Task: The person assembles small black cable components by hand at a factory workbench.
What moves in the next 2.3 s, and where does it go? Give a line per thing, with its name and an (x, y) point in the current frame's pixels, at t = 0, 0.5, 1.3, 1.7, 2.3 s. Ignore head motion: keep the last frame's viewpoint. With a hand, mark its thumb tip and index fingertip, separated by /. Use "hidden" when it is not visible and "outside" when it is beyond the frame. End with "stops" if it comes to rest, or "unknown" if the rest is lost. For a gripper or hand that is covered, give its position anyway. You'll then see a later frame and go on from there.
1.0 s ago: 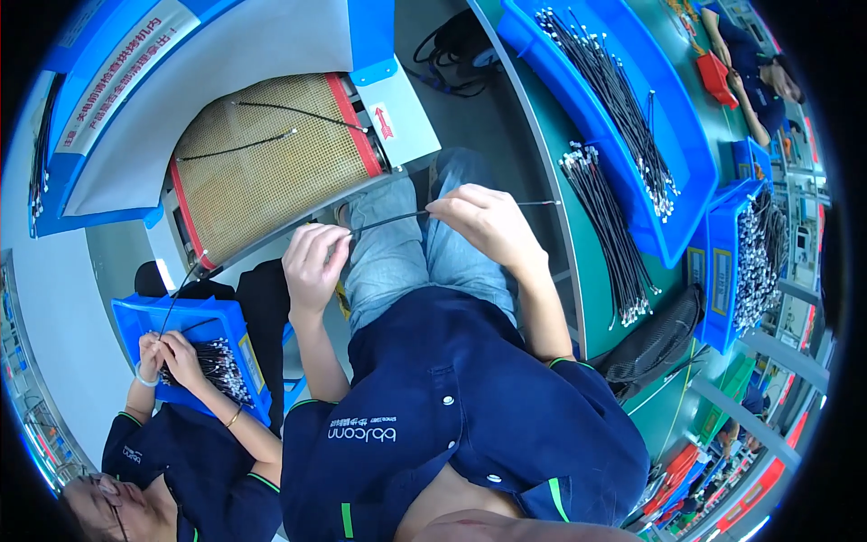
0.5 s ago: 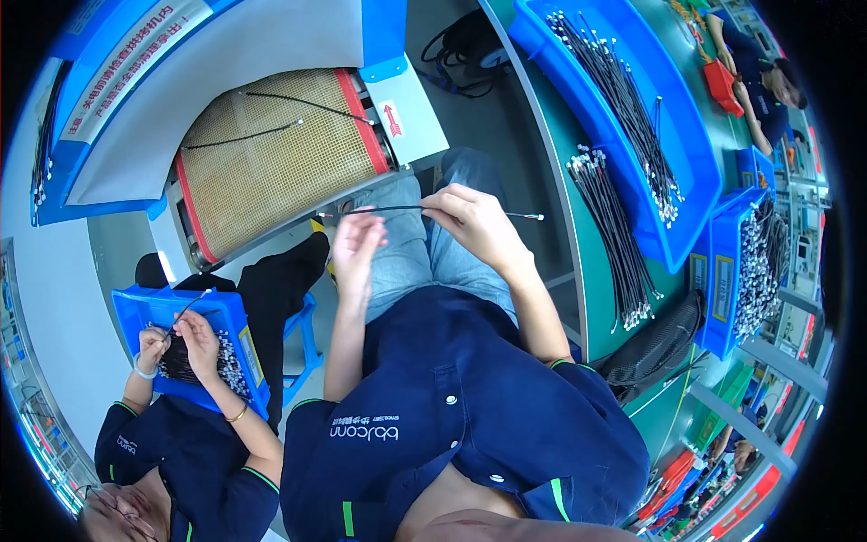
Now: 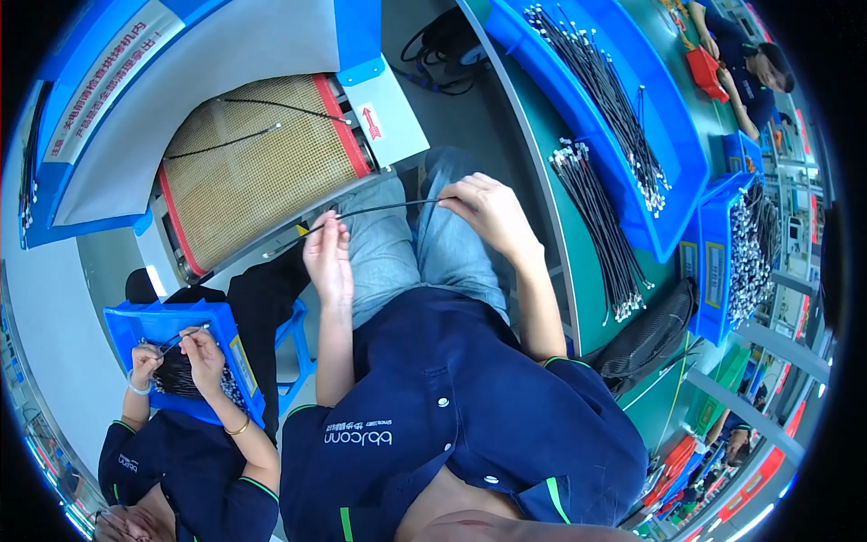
right hand: (443, 205)/(447, 198) (451, 207)/(451, 197) (455, 216)/(456, 205) (475, 190)/(478, 177) (405, 206)/(411, 198)

